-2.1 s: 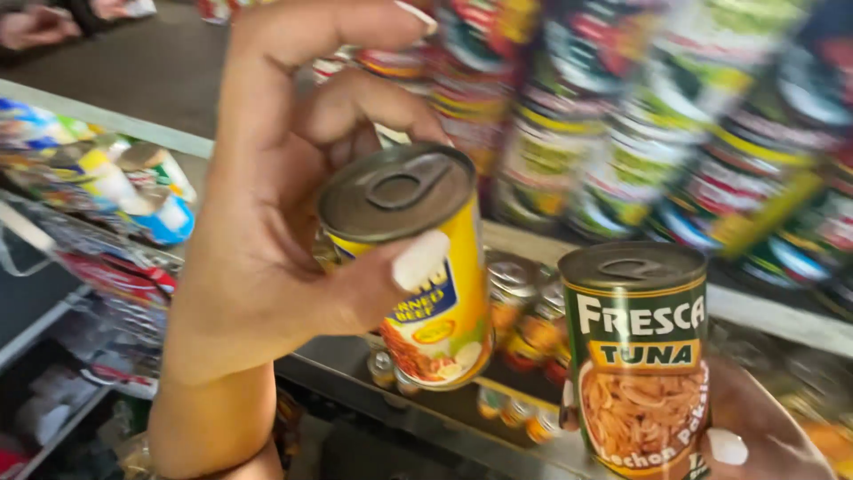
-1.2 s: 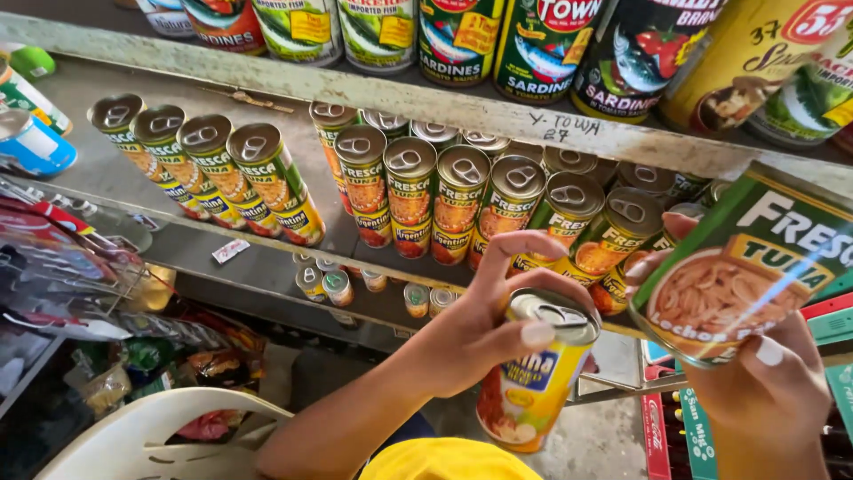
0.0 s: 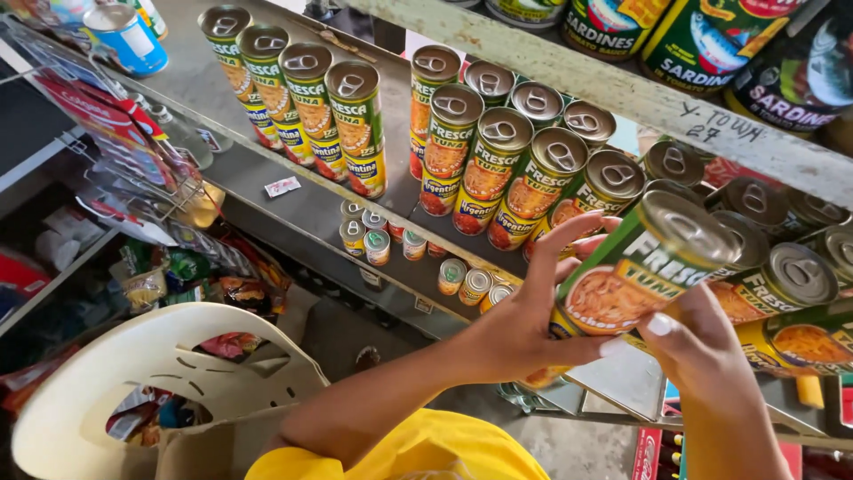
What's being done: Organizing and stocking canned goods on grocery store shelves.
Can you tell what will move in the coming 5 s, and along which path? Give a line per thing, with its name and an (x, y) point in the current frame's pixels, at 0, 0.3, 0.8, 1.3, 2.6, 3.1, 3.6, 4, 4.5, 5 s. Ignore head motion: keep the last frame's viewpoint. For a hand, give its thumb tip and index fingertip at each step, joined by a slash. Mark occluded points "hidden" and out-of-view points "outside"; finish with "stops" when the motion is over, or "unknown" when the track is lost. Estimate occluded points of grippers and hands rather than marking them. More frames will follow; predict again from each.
yellow Argentina corned beef can: (553, 349) (468, 300) (301, 204) (182, 103) (239, 120) stops
green Fresca tuna lechon paksiw can: (646, 267) (528, 217) (318, 127) (166, 34) (194, 38) stops
left hand: (612, 353)/(591, 225) (509, 294)/(476, 172) (325, 182)/(270, 94) (193, 83)/(168, 34) (155, 40)/outside outside outside outside outside outside
right hand: (652, 323)/(639, 259) (536, 269)/(535, 213) (352, 178)/(345, 141) (204, 164)/(199, 95) (215, 173)/(210, 106) outside unknown

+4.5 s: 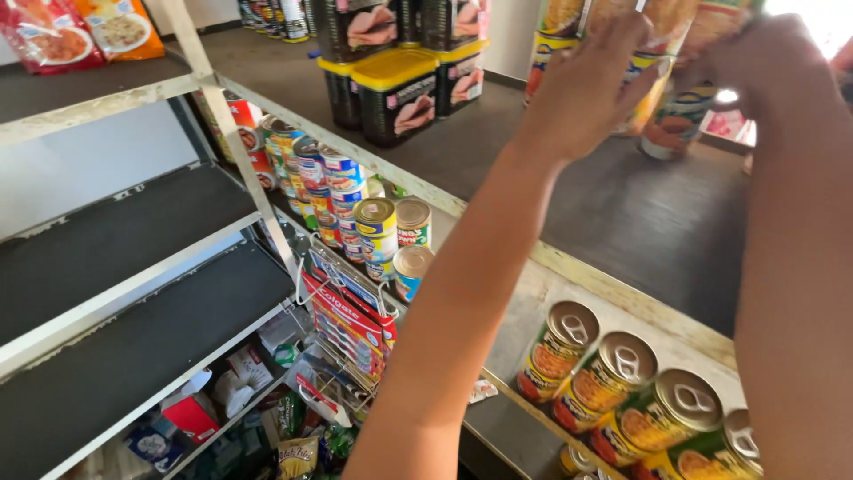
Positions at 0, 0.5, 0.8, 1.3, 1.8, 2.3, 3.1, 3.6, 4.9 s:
yellow-orange Argentina meat loaf can: (677, 120) (624, 136) (613, 199) (758, 463) outside outside outside outside outside
green Fresca tuna hot and spicy can: (713, 33) (680, 41) (678, 85) (684, 435) outside outside outside outside hidden
left hand: (652, 76)/(642, 21) (662, 64)/(650, 16) (601, 76)/(612, 32) outside/(634, 415) unknown
right hand: (683, 76)/(700, 59) (640, 85)/(664, 82) (644, 156)/(662, 118) outside outside outside outside unknown

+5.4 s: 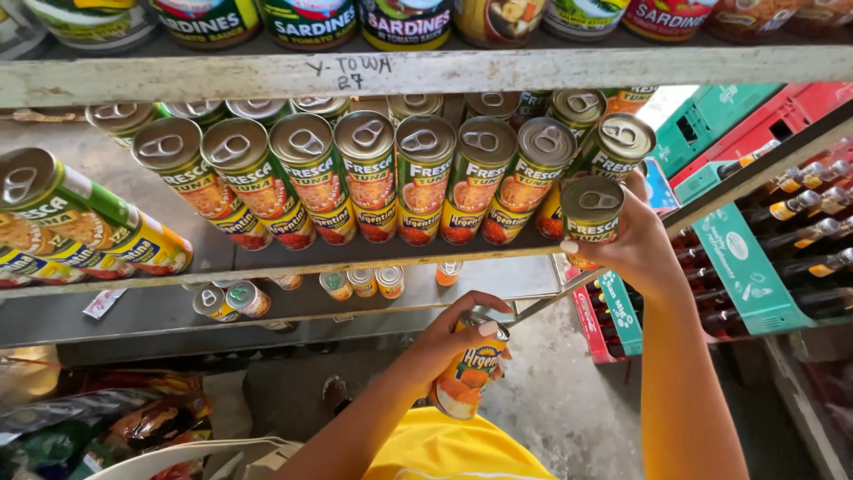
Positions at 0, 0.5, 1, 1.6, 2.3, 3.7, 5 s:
yellow-orange Argentina meat loaf can: (468, 367) (486, 347) (521, 352) (600, 283) (627, 221) (628, 208) (634, 212)
green Fresca tuna hot and spicy can: (590, 220) (660, 277) (627, 338) (737, 309) (686, 257) (670, 216) (670, 210)
green Fresca tuna can: (616, 151) (608, 203) (578, 268) (696, 220) (694, 186) (690, 158) (700, 156)
left hand: (494, 328)/(504, 312) (500, 314)/(519, 289) (557, 326)/(562, 284) (659, 293)/(655, 231) (657, 237)/(670, 172) (650, 215)/(634, 154) (635, 221)/(624, 171)
right hand: (562, 246)/(575, 193) (641, 280)/(612, 215) (628, 385)/(586, 316) (723, 363)/(689, 275) (668, 292)/(667, 229) (653, 254)/(656, 199) (649, 243)/(663, 186)

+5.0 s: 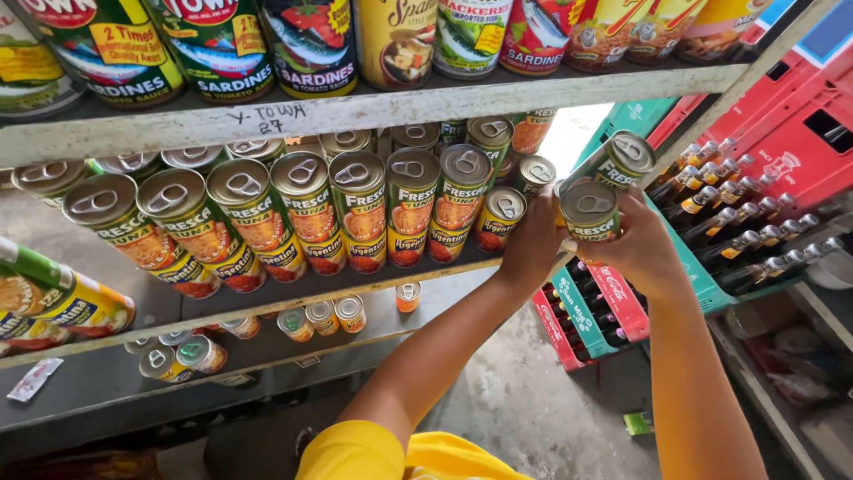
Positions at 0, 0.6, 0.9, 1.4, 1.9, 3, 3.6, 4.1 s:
yellow-orange Argentina meat loaf can: (565, 220) (575, 221) (567, 201) (565, 221) (554, 221) hidden hidden hidden
green Fresca tuna hot and spicy can: (589, 216) (617, 222) (610, 214) (586, 220) (584, 223) (529, 178) (525, 175) (523, 173)
green Fresca tuna can: (613, 167) (634, 167) (633, 156) (606, 161) (595, 162) stops
left hand: (568, 228)/(551, 185) (569, 242)/(558, 195) (562, 224)/(549, 179) (568, 224)/(557, 179) (562, 221)/(554, 183) (513, 256)/(523, 246) (488, 223)/(516, 212) (488, 220)/(510, 212)
right hand: (576, 247)/(581, 195) (593, 245)/(599, 200) (590, 241)/(599, 194) (570, 245)/(574, 198) (569, 250)/(569, 201) (531, 188)/(538, 147) (533, 183)/(534, 149) (523, 205)/(525, 180)

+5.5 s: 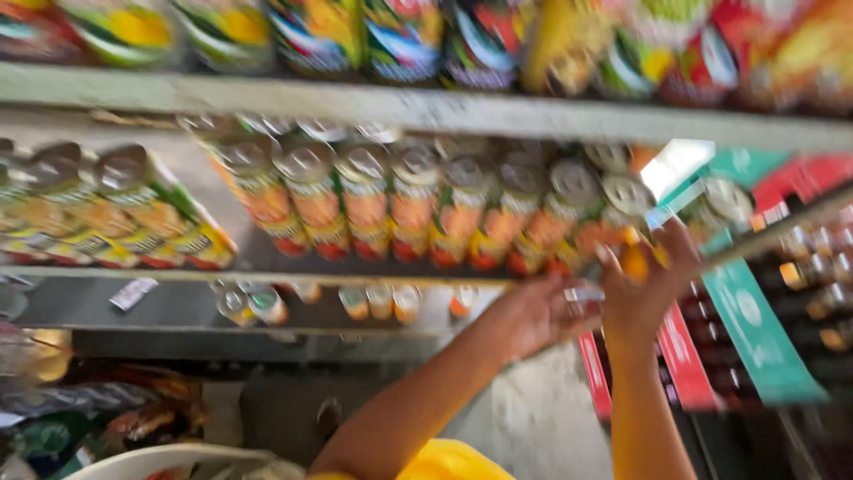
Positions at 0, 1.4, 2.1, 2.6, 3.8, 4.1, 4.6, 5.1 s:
yellow Argentina corned beef can: hidden outside outside outside outside outside (91, 347) (237, 347)
left hand: (555, 272)/(582, 285) outside outside unknown
right hand: (603, 251)/(653, 230) (16, 296)/outside outside outside outside outside outside (170, 335)/(200, 212)

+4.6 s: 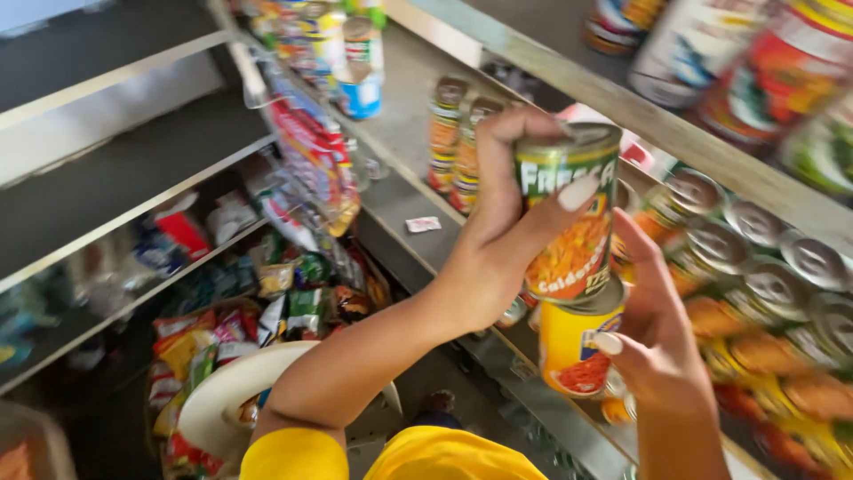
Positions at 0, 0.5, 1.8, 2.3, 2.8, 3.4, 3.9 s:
green Fresca tuna caldereta can: (569, 213) (771, 314) outside outside outside outside outside
yellow Argentina corned beef can: (580, 340) (649, 409) outside outside outside outside outside
left hand: (578, 197)/(544, 146) (776, 311)/(753, 249) outside outside outside outside outside
right hand: (597, 334)/(613, 216) (712, 410)/(726, 299) outside outside outside outside outside

